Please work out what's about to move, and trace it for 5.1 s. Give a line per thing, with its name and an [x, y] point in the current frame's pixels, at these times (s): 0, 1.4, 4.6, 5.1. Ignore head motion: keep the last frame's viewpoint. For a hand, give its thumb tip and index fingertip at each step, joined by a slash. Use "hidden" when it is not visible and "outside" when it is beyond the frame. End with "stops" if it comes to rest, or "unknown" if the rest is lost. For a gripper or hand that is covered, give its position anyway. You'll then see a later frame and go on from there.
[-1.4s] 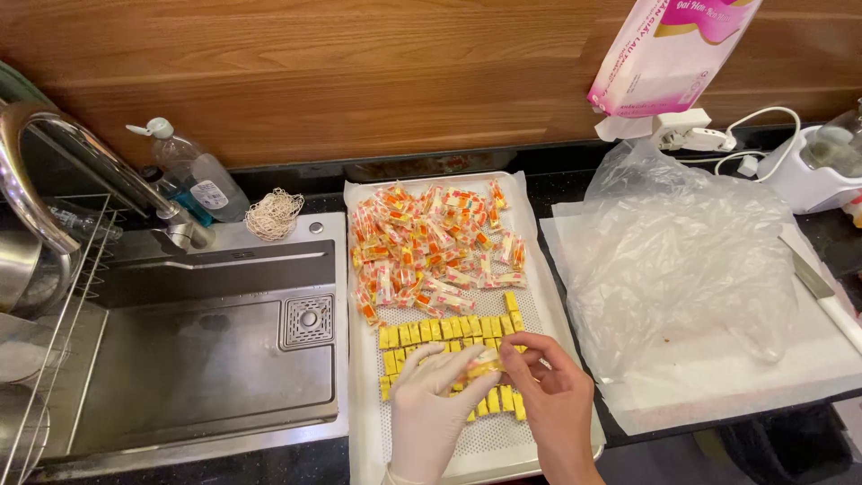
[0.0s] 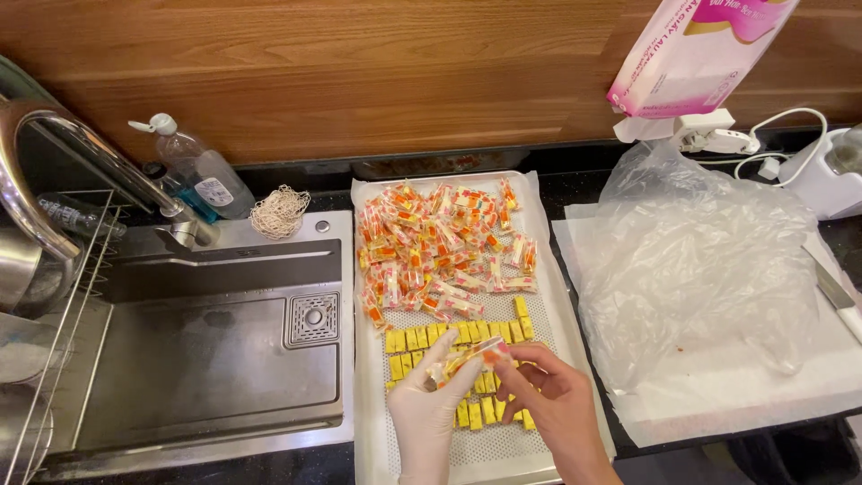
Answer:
wrapped yellow candy: [467, 360] [470, 204] [482, 196] [482, 196]
stack of patterned candy wrappers: hidden hidden [450, 339] [481, 370]
right hand: [498, 365]/[494, 357] [493, 217]/[466, 204] [460, 324]/[454, 315] [480, 364]/[480, 365]

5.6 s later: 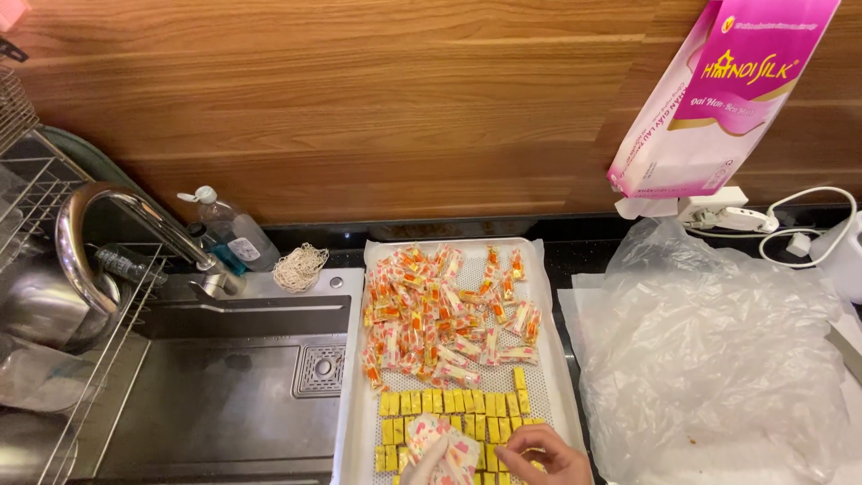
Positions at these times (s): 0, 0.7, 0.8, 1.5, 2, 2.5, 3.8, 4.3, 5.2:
stack of patterned candy wrappers: [480, 449] [494, 449] [508, 463] outside outside outside outside outside outside
right hand: [497, 451]/[507, 453] outside/[527, 405] [532, 483]/[521, 411] outside outside outside outside outside outside

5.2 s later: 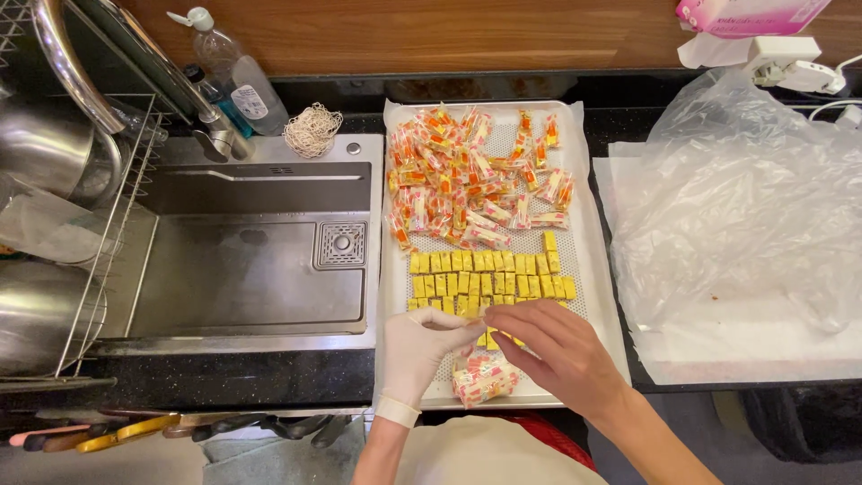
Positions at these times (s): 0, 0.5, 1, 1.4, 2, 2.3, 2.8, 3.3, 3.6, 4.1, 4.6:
patterned candy wrapper: [477, 323] [493, 314] [493, 315] [456, 296] [482, 283] [490, 289] [489, 291] [503, 277] [491, 289] [491, 282] [504, 299]
yellow nougat piece: [550, 241] [550, 241] [550, 241] [549, 241] [520, 253] [518, 278] [511, 280] [511, 274] [503, 284] [487, 284] [504, 299]
left hand: [486, 325]/[473, 328] [504, 329]/[497, 315] [478, 315]/[483, 313] [449, 302]/[446, 287] [474, 284]/[480, 278] [482, 283]/[489, 280] [480, 289]/[488, 283] [503, 299]/[486, 265] [500, 303]/[485, 275] [506, 293]/[480, 258] [517, 310]/[510, 295]
right hand: [498, 339]/[489, 323] [501, 327]/[488, 295] [479, 347]/[466, 268] [543, 240]/[562, 229] [534, 256]/[522, 242] [532, 279]/[517, 270] [518, 288]/[517, 269] [523, 274]/[531, 260] [529, 274]/[523, 254] [535, 278]/[533, 246] [518, 301]/[516, 305]

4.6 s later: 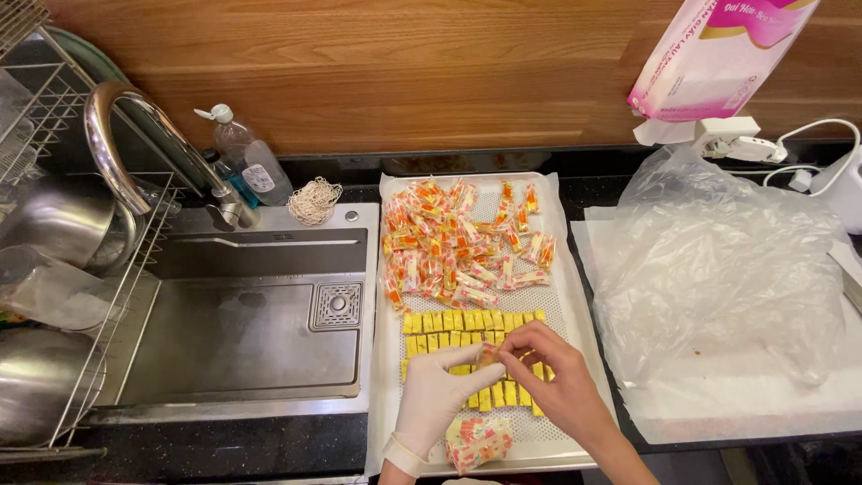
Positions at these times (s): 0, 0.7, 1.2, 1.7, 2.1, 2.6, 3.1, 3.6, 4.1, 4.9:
patterned candy wrapper: [488, 356] [536, 200] stops
yellow nougat piece: [488, 356] [536, 200] stops
patterned candy wrapper: hidden hidden hidden [461, 349] [462, 340] [493, 366] [498, 381] [466, 365] [468, 362] [485, 354]
yellow nougat piece: [539, 319] [539, 319] [539, 319] [539, 319] [539, 319] [539, 319] [539, 319] [539, 319] [537, 322] [515, 335]
left hand: [501, 366]/[494, 352] [486, 458]/[470, 450] [464, 450]/[460, 467] [467, 358]/[462, 354] [466, 348]/[465, 345] [514, 391]/[514, 381] [490, 380]/[494, 377] [464, 370]/[469, 368] [463, 365]/[468, 361] [477, 358]/[474, 338]
right hand: [502, 357]/[500, 361] [527, 325]/[521, 318] [558, 362]/[549, 360] [527, 384]/[517, 367] [516, 390]/[517, 347] [514, 386]/[526, 321] [486, 398]/[474, 341] [548, 330]/[543, 304] [530, 326]/[537, 316] [529, 343]/[511, 327]

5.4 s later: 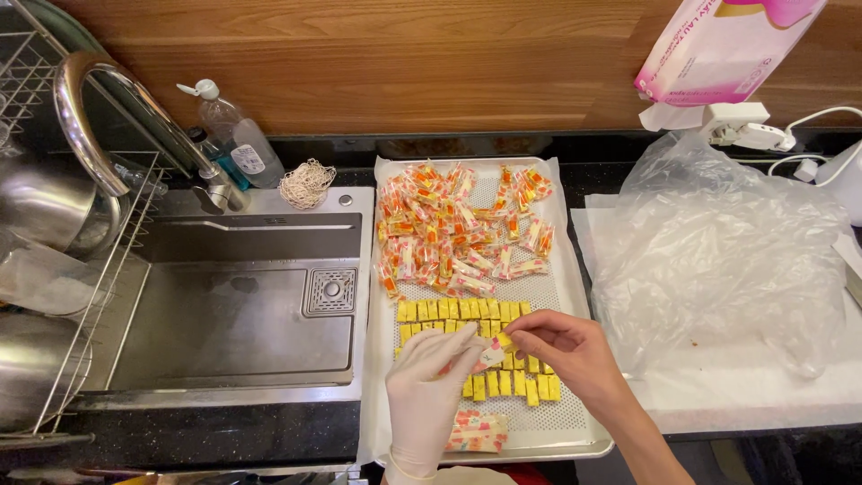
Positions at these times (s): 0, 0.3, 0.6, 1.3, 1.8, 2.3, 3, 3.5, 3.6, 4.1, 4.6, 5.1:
patterned candy wrapper: [488, 353] [485, 351] [495, 345] [488, 346] [488, 347] [500, 337] [493, 346] [496, 355] [501, 353] [512, 344] [524, 344] [491, 335]
yellow nougat piece: [504, 339] [493, 340] [498, 342] [492, 345] [490, 348] [501, 337] [495, 348] [497, 359] [501, 358] [511, 347] [511, 360] [478, 346]
left hand: [479, 349]/[476, 329] [476, 342]/[467, 315] [496, 355]/[489, 326] [501, 357]/[479, 320] [506, 358]/[491, 322] [494, 354]/[483, 325] [503, 356]/[492, 328] [511, 350]/[506, 330] [515, 357]/[502, 328] [514, 352]/[506, 329] [524, 344]/[522, 326] [512, 336]/[494, 308]
right hand: [513, 338]/[506, 329] [496, 342]/[497, 323] [511, 326]/[520, 318] [526, 343]/[529, 316] [518, 339]/[518, 312] [530, 329]/[534, 306] [514, 324]/[511, 300] [510, 331]/[501, 310] [519, 323]/[515, 300] [541, 325]/[539, 302] [528, 325]/[518, 294] [549, 314]/[544, 294]

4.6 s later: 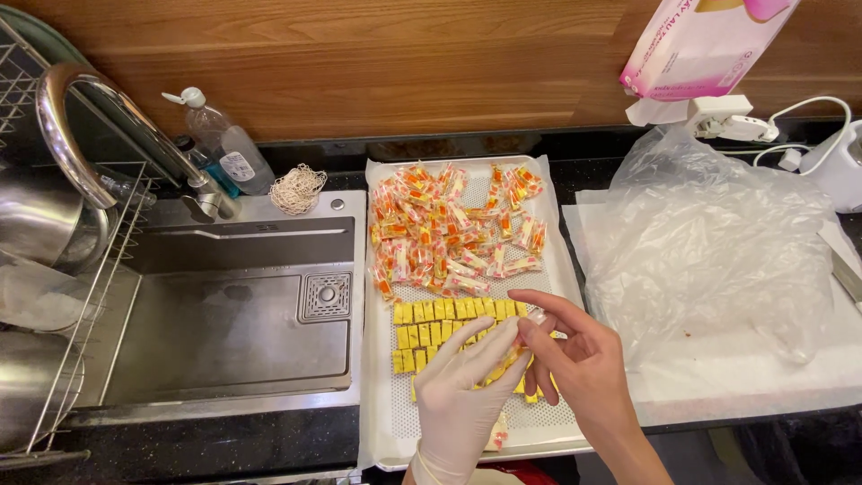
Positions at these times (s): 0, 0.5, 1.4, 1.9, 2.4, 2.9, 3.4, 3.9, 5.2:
patterned candy wrapper: [517, 344] [484, 336] [515, 329] [538, 213] stops
yellow nougat piece: [504, 361] [471, 348] [512, 333] [538, 213] stops
patterned candy wrapper: hidden hidden hidden hidden [496, 423] [485, 379] [455, 337] [461, 331] [438, 330]
left hand: [517, 344]/[514, 326] [505, 336]/[486, 309] [485, 392]/[478, 379] [473, 453]/[466, 466] [495, 428]/[491, 418] [485, 379]/[483, 369] [449, 333]/[450, 332] [453, 332]/[453, 328] [434, 333]/[430, 321]
right hand: [521, 325]/[510, 294] [541, 313]/[536, 293] [534, 327]/[526, 331] [557, 343]/[548, 340] [550, 357]/[539, 355] [501, 360]/[493, 362] [503, 369]/[498, 336] [512, 365]/[508, 332] [515, 303]/[513, 273]

